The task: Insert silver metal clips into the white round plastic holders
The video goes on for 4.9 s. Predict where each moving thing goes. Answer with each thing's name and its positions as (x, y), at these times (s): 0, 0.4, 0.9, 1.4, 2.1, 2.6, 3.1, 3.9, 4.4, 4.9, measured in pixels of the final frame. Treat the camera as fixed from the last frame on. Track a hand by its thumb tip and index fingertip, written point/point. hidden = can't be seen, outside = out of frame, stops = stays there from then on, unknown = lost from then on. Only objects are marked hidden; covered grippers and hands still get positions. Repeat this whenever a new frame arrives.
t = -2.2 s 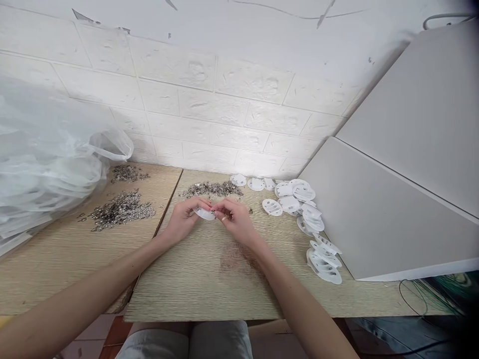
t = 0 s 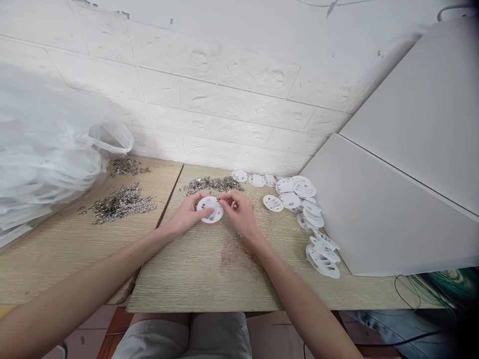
white round plastic holder: (210, 209) (215, 213) (211, 217) (211, 220) (213, 219) (209, 222) (215, 210) (211, 198) stops
left hand: (219, 211)/(214, 202) (218, 204)/(215, 204) (219, 205)/(216, 207) (220, 207)/(217, 208) (218, 209)/(217, 208) (216, 214)/(211, 213) (215, 202)/(218, 195) (208, 191)/(213, 192) (213, 197)/(216, 194) (211, 195)/(214, 194)

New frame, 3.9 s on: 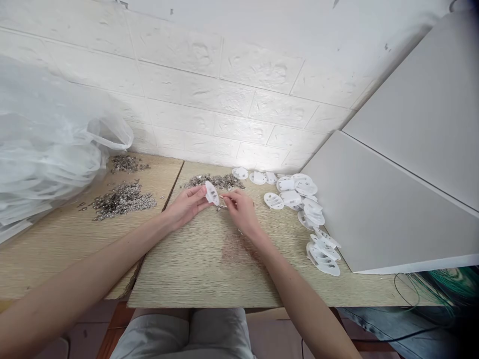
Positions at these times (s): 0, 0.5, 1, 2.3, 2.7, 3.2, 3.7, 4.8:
white round plastic holder: (212, 194) (214, 198) (213, 197) (214, 200) (211, 198) (211, 199) (214, 204) (215, 204)
thin pale stick tool: (222, 197) (222, 201) (222, 201) (221, 202) (220, 203) (219, 205) stops
left hand: (208, 188)/(214, 188) (213, 194)/(217, 191) (212, 191)/(214, 191) (214, 195)/(217, 192) (208, 188)/(216, 194) (210, 190)/(217, 194) (216, 198)/(220, 195) (215, 197)/(222, 197)
right hand: (226, 197)/(218, 196) (223, 201)/(217, 200) (222, 201)/(216, 201) (221, 203)/(216, 203) (220, 203)/(214, 203) (219, 206)/(214, 209) (221, 209)/(223, 220) (224, 209)/(230, 222)

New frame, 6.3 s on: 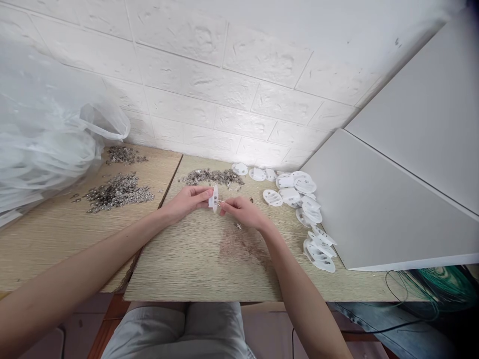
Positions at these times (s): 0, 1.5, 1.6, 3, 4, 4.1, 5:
white round plastic holder: (214, 198) (213, 197) (213, 197) (215, 200) (210, 189) (209, 190) (203, 201)
thin pale stick tool: (222, 202) (221, 201) (220, 201) (221, 201) (228, 191) (230, 186) (221, 192)
left hand: (214, 191)/(220, 195) (212, 188)/(219, 193) (212, 189)/(219, 193) (215, 190)/(220, 197) (206, 180)/(213, 183) (204, 178)/(213, 180) (211, 194)/(212, 193)
right hand: (220, 204)/(221, 218) (218, 203)/(230, 217) (218, 203)/(229, 217) (215, 204)/(214, 217) (216, 190)/(218, 200) (216, 187)/(218, 195) (210, 192)/(213, 197)

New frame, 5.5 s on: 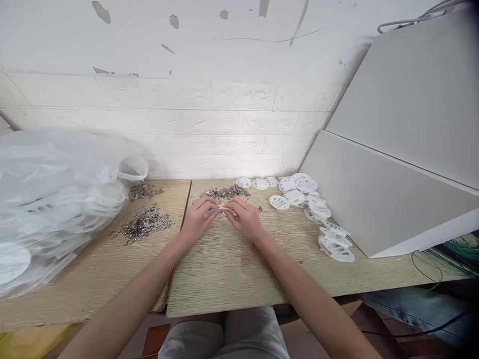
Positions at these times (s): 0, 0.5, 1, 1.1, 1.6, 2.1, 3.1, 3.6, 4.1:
white round plastic holder: (220, 208) (221, 207) (223, 209) (223, 210) (223, 211) (223, 214) (220, 224) (221, 227) (221, 236)
left hand: (220, 211)/(221, 210) (218, 208)/(220, 207) (219, 210)/(221, 210) (219, 210)/(221, 210) (220, 209)/(220, 210) (220, 210)/(220, 210) (220, 215)/(220, 215) (224, 217)/(222, 216) (223, 231)/(221, 232)
right hand: (225, 209)/(223, 210) (223, 207)/(222, 204) (223, 209)/(222, 210) (223, 208)/(223, 210) (223, 208)/(228, 209) (223, 209)/(232, 211) (224, 214)/(226, 215) (225, 215)/(229, 219) (227, 230)/(237, 228)

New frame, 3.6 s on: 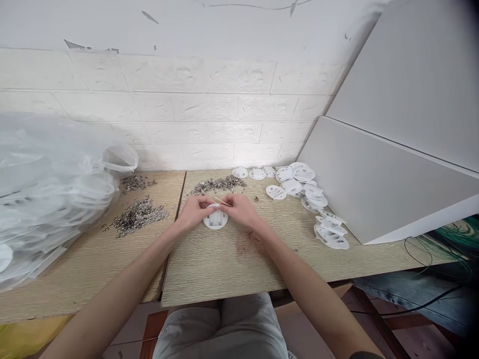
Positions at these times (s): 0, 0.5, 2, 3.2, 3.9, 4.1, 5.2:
white round plastic holder: (216, 217) (216, 227) (218, 232) (218, 228) stops
thin pale stick tool: (222, 201) (222, 209) (223, 209) (229, 213) hidden hidden hidden
left hand: (219, 207)/(217, 207) (218, 221)/(216, 222) (217, 223)/(214, 224) (190, 199)/(194, 200) (169, 207)/(168, 206) (158, 214)/(160, 215) (140, 226)/(135, 203)
right hand: (220, 206)/(224, 210) (222, 221)/(232, 219) (223, 222)/(227, 223) (221, 219)/(227, 222) stops

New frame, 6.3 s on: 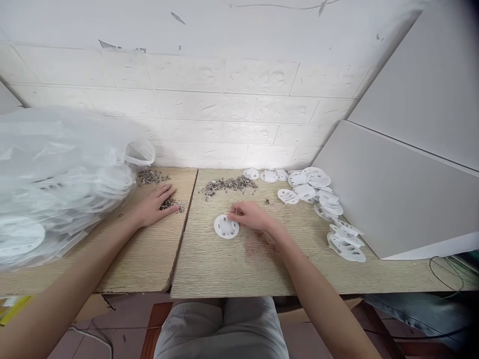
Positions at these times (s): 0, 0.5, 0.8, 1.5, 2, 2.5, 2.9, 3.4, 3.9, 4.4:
pile of silver metal clips: (229, 185) (229, 185) (229, 185) (229, 185) (229, 185) (229, 185) (232, 184) (239, 184) (241, 187) (245, 180)
left hand: (178, 206)/(175, 189) (179, 207)/(179, 189) (185, 208)/(182, 190) (186, 195)/(183, 187) (181, 193)/(182, 188) (206, 196)/(207, 183) (226, 192)/(212, 176) (241, 189)/(236, 171) (253, 195)/(241, 173) (254, 183)/(247, 173)
right hand: (228, 216)/(237, 221) (228, 216)/(236, 220) (228, 215)/(236, 219) (228, 215)/(237, 220) (228, 215)/(236, 220) (228, 216)/(235, 221) (258, 176)/(251, 183) (251, 173)/(244, 176) (265, 198)/(268, 206) (261, 175)/(251, 174)

